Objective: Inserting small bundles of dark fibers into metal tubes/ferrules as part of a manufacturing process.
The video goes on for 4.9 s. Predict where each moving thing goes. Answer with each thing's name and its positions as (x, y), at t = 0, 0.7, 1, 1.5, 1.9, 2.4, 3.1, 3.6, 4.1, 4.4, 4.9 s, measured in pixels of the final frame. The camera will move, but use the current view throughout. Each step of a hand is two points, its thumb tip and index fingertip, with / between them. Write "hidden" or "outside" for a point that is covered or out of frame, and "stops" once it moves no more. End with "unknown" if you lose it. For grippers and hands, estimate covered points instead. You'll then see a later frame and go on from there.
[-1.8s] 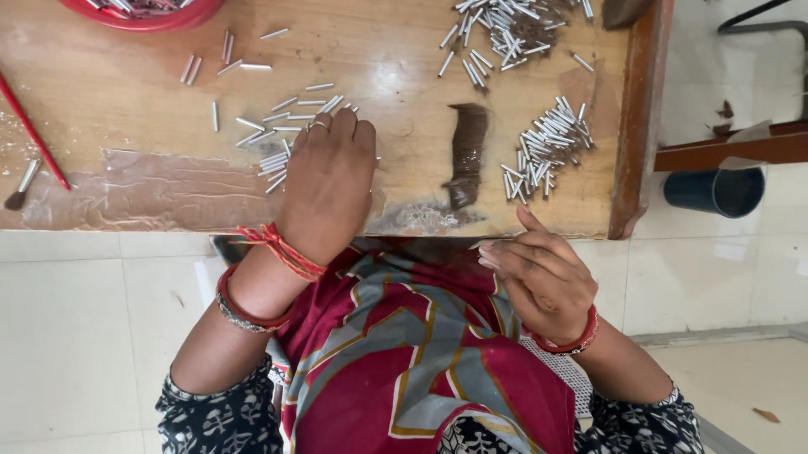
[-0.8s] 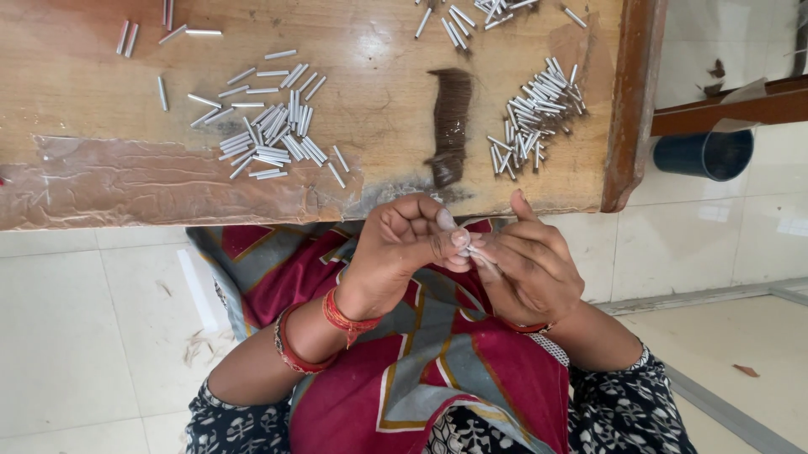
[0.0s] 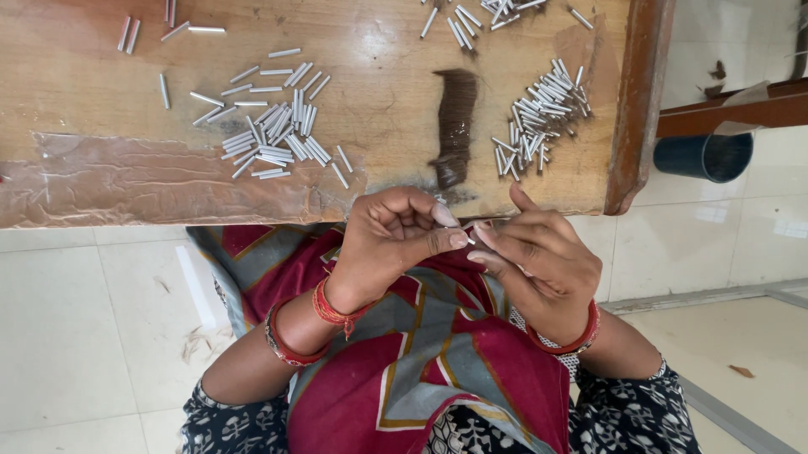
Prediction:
left hand: (451, 236)/(445, 223) (454, 178)/(455, 164) (459, 190)/(459, 180) (458, 199)/(457, 179) (454, 186)/(455, 162) (420, 206)/(407, 191) (452, 241)/(447, 233) (398, 196)/(401, 186) (376, 136)/(375, 112) (453, 233)/(456, 215) (452, 240)/(451, 229)
right hand: (482, 254)/(481, 224) (511, 220)/(481, 204) (507, 226)/(467, 206) (479, 220)/(472, 212) (480, 226)/(465, 215) (471, 227)/(461, 212) (468, 250)/(466, 223) (481, 246)/(469, 234) (484, 243)/(476, 233) (492, 248)/(488, 241) (475, 254)/(480, 243)

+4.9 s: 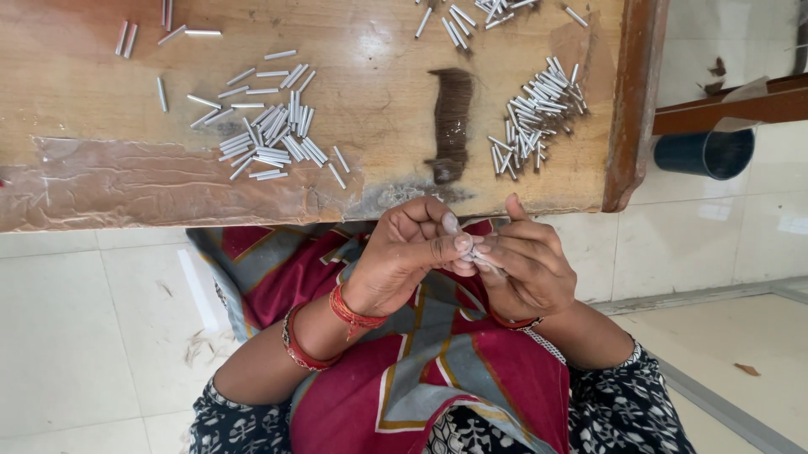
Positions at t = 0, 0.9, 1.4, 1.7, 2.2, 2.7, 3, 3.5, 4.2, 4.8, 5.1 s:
small silver metal tube: (473, 256) (472, 240) (472, 240) (474, 248) (538, 144) hidden hidden hidden hidden hidden hidden
left hand: (453, 240)/(452, 229) (450, 236)/(443, 222) (456, 241)/(451, 233) (452, 244)/(445, 234) (447, 175)/(445, 158) (454, 184)/(452, 176) (458, 195)/(457, 172) (456, 188)/(457, 162) (422, 205)/(409, 193) (452, 237)/(447, 232) (451, 243)/(450, 239)
right hand: (476, 253)/(481, 243) (477, 257)/(484, 217) (484, 254)/(478, 235) (485, 256)/(478, 237) (537, 172)/(537, 154) (502, 222)/(471, 211) (474, 219)/(470, 209) (481, 222)/(466, 216) (466, 222)/(463, 215) (464, 249)/(461, 222) (481, 248)/(464, 232)

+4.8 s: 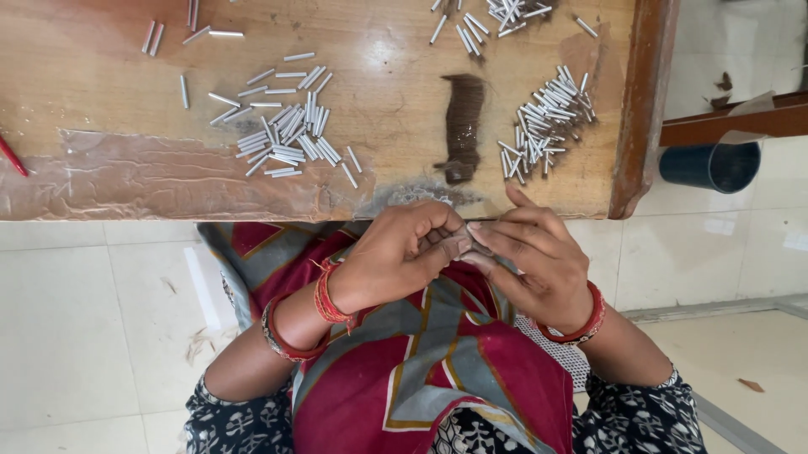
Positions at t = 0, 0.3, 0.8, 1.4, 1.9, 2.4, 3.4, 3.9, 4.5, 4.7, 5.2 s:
strip of dark brown fibers: (462, 129) (462, 129) (462, 129) (462, 129) (462, 129) (462, 129) (462, 129) (462, 129) (462, 129) (476, 135) (475, 142)
left hand: (464, 245)/(459, 239) (463, 250)/(462, 247) (327, 134)/(315, 121) (465, 238)/(464, 225) (466, 241)/(466, 229) (461, 234)/(457, 219) (464, 246)/(456, 236) (417, 189)/(416, 137) (429, 211)/(425, 139) (442, 214)/(442, 138) (440, 211)/(437, 144)
right hand: (475, 257)/(474, 229) (492, 256)/(477, 240) (494, 242)/(486, 231) (504, 257)/(502, 247) (487, 254)/(492, 244) (491, 250)/(487, 231) (497, 260)/(490, 242) (556, 166)/(570, 135) (495, 182)/(501, 139) (545, 219)/(531, 122) (471, 208)/(488, 80)

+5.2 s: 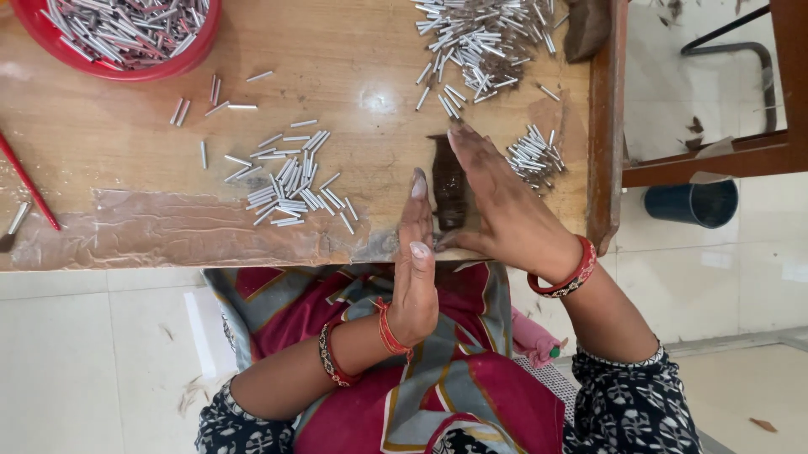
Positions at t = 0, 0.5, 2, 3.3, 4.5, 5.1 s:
strip of dark brown fibers: (448, 183) (449, 196) (451, 214) (435, 192) stops
small silver metal tube: (346, 223) (346, 223) (346, 223) (346, 223) hidden (457, 287)
left hand: (420, 244)/(417, 186) (418, 254)/(414, 189) (448, 236)/(464, 152) (425, 253)/(420, 236) (364, 248)/(365, 242) (446, 280)/(451, 265)
right hand: (452, 241)/(455, 131) (452, 246)/(460, 146) (471, 259)/(466, 252) (461, 266)/(457, 256) (476, 281)/(462, 271) (486, 289)/(479, 279)

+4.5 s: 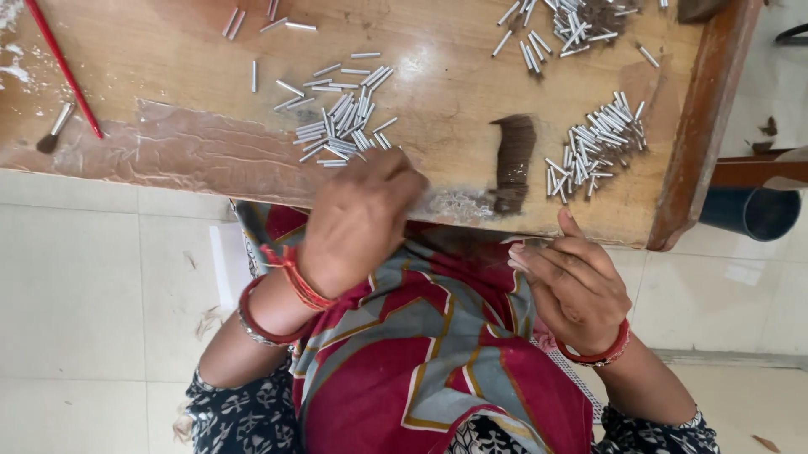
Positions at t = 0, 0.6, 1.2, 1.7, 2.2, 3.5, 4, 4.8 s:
small silver metal tube: hidden (519, 265) (521, 273) (521, 254) (521, 257) (536, 196) stops
left hand: (418, 208)/(421, 202) (502, 256)/(510, 241) (503, 255)/(504, 246) (501, 248)/(499, 237) (501, 252)/(496, 238) (506, 202)/(510, 180) (504, 204)/(507, 185) (481, 221)/(471, 209)
right hand: (528, 261)/(518, 249) (538, 271)/(536, 260) (520, 272)/(529, 263) (529, 263)/(530, 245) (528, 271)/(528, 249) (533, 246)/(521, 228) (519, 231)/(515, 224) (509, 240)/(509, 232)

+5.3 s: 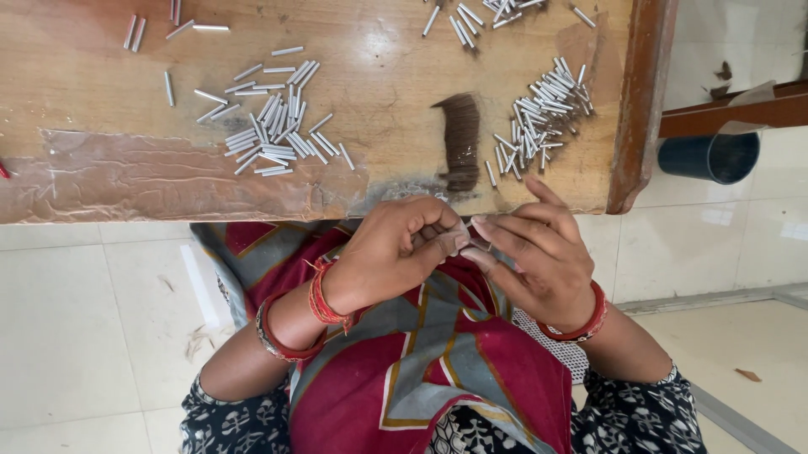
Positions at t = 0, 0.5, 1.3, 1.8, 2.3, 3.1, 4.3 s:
small silver metal tube: (321, 122) (321, 122) (464, 223) (481, 256) (474, 236) (480, 242) hidden
left hand: (460, 240)/(453, 233) (439, 238)/(434, 226) (460, 236)/(470, 215) (463, 242)/(461, 230) (454, 229)/(447, 214) (462, 242)/(459, 231) (467, 192)/(469, 167)
right hand: (472, 252)/(477, 223) (491, 247)/(479, 235) (493, 248)/(493, 240) (487, 258)/(492, 246) (489, 242)/(483, 226) (489, 254)/(486, 235) (479, 217)/(479, 210)

